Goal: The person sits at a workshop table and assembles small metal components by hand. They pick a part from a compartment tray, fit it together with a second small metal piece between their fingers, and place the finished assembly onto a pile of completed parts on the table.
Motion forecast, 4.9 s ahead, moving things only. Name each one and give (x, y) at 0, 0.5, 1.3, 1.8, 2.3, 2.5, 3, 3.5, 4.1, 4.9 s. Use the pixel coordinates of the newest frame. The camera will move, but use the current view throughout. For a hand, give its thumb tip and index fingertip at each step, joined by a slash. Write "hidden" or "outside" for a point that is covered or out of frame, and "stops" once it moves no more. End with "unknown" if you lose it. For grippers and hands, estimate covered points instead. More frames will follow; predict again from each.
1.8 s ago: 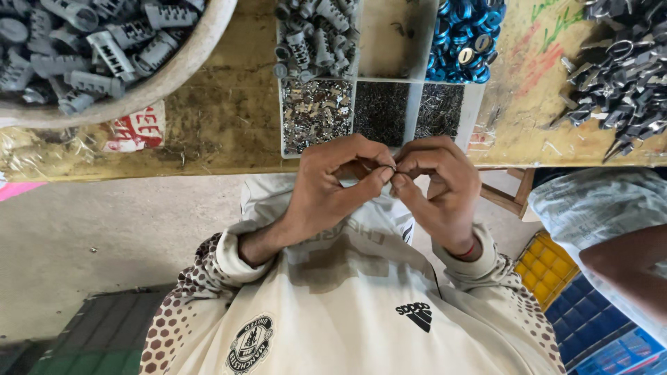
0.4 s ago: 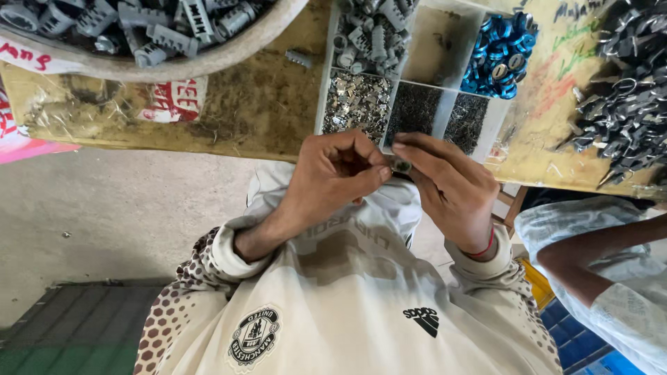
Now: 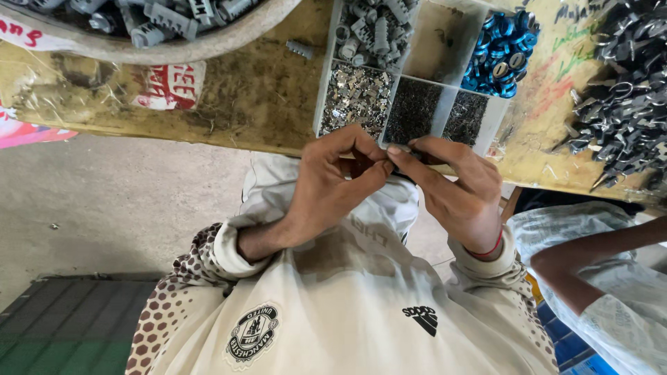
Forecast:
grey lock cylinder: (414, 155) (394, 156) (376, 169) (359, 163) hidden hidden hidden hidden hidden hidden
grey lock cylinder: hidden hidden hidden hidden (433, 107) (436, 81) (444, 17) stops
blue lock cap: hidden hidden hidden hidden hidden hidden hidden (448, 142) (437, 135) (419, 126)
left hand: (387, 164)/(377, 163) (368, 164)/(372, 148) (365, 169)/(355, 164) (349, 174)/(344, 150) (349, 213)/(357, 204) (382, 193)/(383, 184) (387, 150)/(404, 143) (398, 158)/(403, 156) (408, 169)/(436, 143) (415, 130)/(424, 116)
right hand: (415, 163)/(396, 152) (388, 166)/(397, 144) (383, 162)/(394, 158) (366, 173)/(373, 151) (377, 100)/(387, 75) (441, 79)/(452, 64) (516, 92)/(519, 83) (470, 144)/(460, 127) (424, 158)/(426, 139) (555, 77)/(580, 60)

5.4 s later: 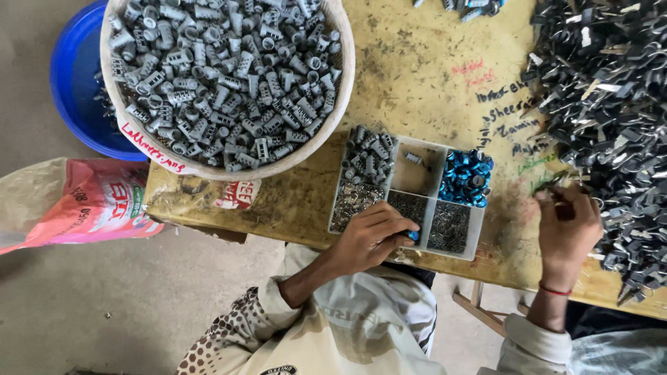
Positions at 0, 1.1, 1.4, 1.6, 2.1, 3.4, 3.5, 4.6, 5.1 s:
blue lock cap: (413, 236) (415, 242) (416, 243) (416, 252) hidden hidden hidden hidden hidden
black-headed keys on a ring: (559, 196) (434, 238) (441, 240) (431, 251) (452, 320) hidden hidden hidden hidden
left hand: (410, 243)/(415, 229) (412, 246)/(421, 230) (408, 250)/(417, 234) (410, 258)/(417, 242) (395, 268)/(410, 241) (356, 222)/(361, 215) (356, 222)/(361, 216) (397, 236)/(401, 227) (401, 246)/(408, 235)
right hand: (541, 197)/(556, 196) (444, 247)/(443, 233) (443, 247)/(451, 227) (442, 258)/(440, 232) (439, 316)/(402, 285) (405, 233)/(407, 219) (403, 233)/(405, 220) (418, 229)/(414, 230) (417, 244)/(409, 244)

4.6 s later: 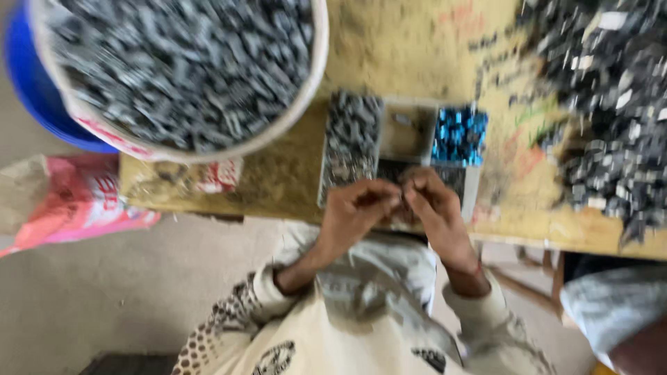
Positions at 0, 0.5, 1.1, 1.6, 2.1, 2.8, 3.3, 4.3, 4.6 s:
left hand: (390, 201)/(394, 191) (395, 211)/(401, 199) (393, 211)/(398, 198) (395, 213)/(400, 197) (389, 211)/(397, 202) (392, 230)/(396, 223) (400, 232)/(404, 223) (394, 229)/(399, 220) (392, 228)/(395, 221)
right hand: (411, 192)/(408, 194) (411, 207)/(403, 208) (413, 206)/(405, 209) (408, 207)/(400, 208) (409, 208)/(406, 203) (431, 217)/(434, 211) (445, 213)/(447, 206) (410, 229)/(415, 223) (409, 230)/(416, 224)

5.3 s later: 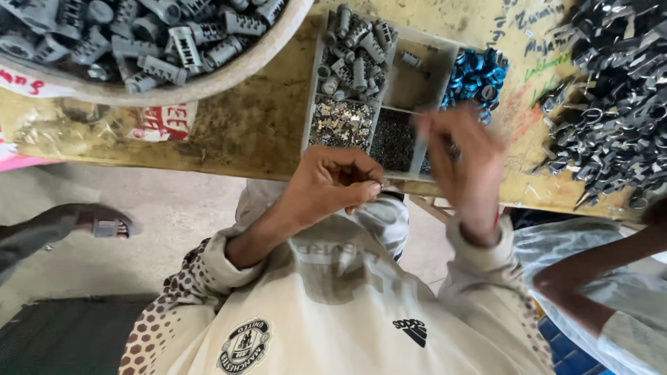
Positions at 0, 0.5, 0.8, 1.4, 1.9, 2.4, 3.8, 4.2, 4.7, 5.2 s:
grey lock cylinder: (411, 59) (405, 181) (395, 183) hidden hidden hidden hidden hidden (509, 119) (509, 119)
black-headed keys on a ring: (552, 98) (552, 98) (552, 98) (552, 98) (552, 98) (552, 98) (434, 192) (469, 171) (511, 146) (511, 146)
blue lock cap: hidden hidden hidden hidden hidden (405, 187) (393, 188) (441, 163) (509, 129) (509, 129)
left hand: (374, 190)/(378, 184) (384, 197)/(389, 192) (384, 189)/(377, 185) (381, 181)/(387, 175) (394, 203)/(400, 192) (385, 199)/(394, 190) (393, 193)/(405, 173) (392, 204)/(397, 162) (336, 154)/(334, 144) (363, 165)/(368, 158)
right hand: (425, 118)/(420, 119) (412, 192)/(408, 171) (406, 180)/(404, 164) (404, 184)/(399, 169) (471, 80)/(485, 71) (420, 201)/(416, 182) (430, 195)/(436, 181) (436, 187)/(441, 154) (388, 160)/(393, 148) (399, 163)/(404, 153)

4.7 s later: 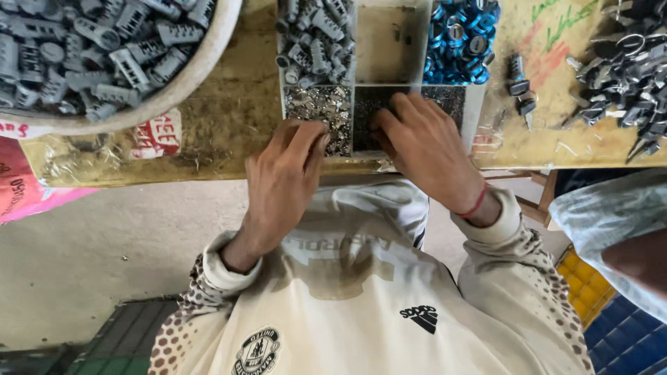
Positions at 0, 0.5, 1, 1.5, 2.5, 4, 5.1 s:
left hand: (324, 140)/(319, 130) (353, 147)/(355, 139) (381, 151)/(386, 134) (377, 151)/(385, 136) (376, 152)/(385, 140) (377, 159)/(378, 152) (384, 162)/(390, 157)
right hand: (383, 137)/(385, 123) (396, 138)/(398, 127) (401, 146)/(400, 141) (399, 148)/(398, 142) (403, 150)/(399, 139) (443, 129)/(447, 124) (405, 164)/(408, 159)

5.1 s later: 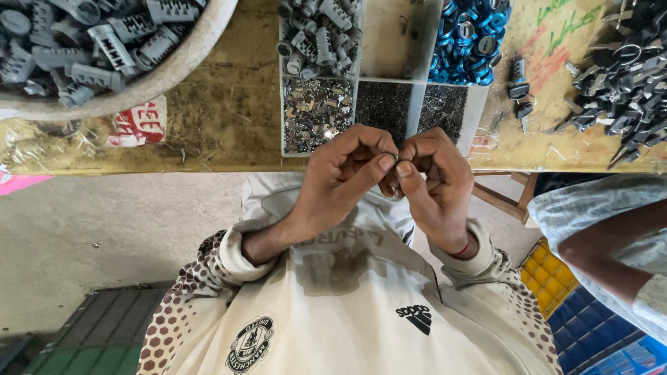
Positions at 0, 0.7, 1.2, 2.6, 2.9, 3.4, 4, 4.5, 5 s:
grey lock cylinder: (518, 69) (518, 69) (518, 69) (518, 69) (518, 69) (518, 69) (518, 69) (518, 69) (474, 94)
black-headed keys on a ring: (521, 101) (521, 101) (521, 101) (521, 101) (521, 101) (521, 101) (521, 101) (521, 101) (502, 135)
blue lock cap: hidden hidden hidden hidden hidden hidden (390, 166) (388, 193) (383, 171)
left hand: (383, 161)/(389, 156) (371, 170)/(374, 168) (355, 176)/(355, 167) (319, 150)/(310, 133) (350, 178)/(346, 155) (371, 150)/(385, 134) (368, 185)/(375, 177) (381, 197)/(390, 179) (377, 173)/(387, 158)
right hand: (403, 162)/(406, 157) (389, 167)/(392, 159) (366, 101)/(356, 87) (369, 163)/(362, 135) (379, 180)/(377, 143) (461, 56)/(470, 39) (399, 172)/(399, 153) (421, 187)/(415, 152) (485, 139)/(504, 122)

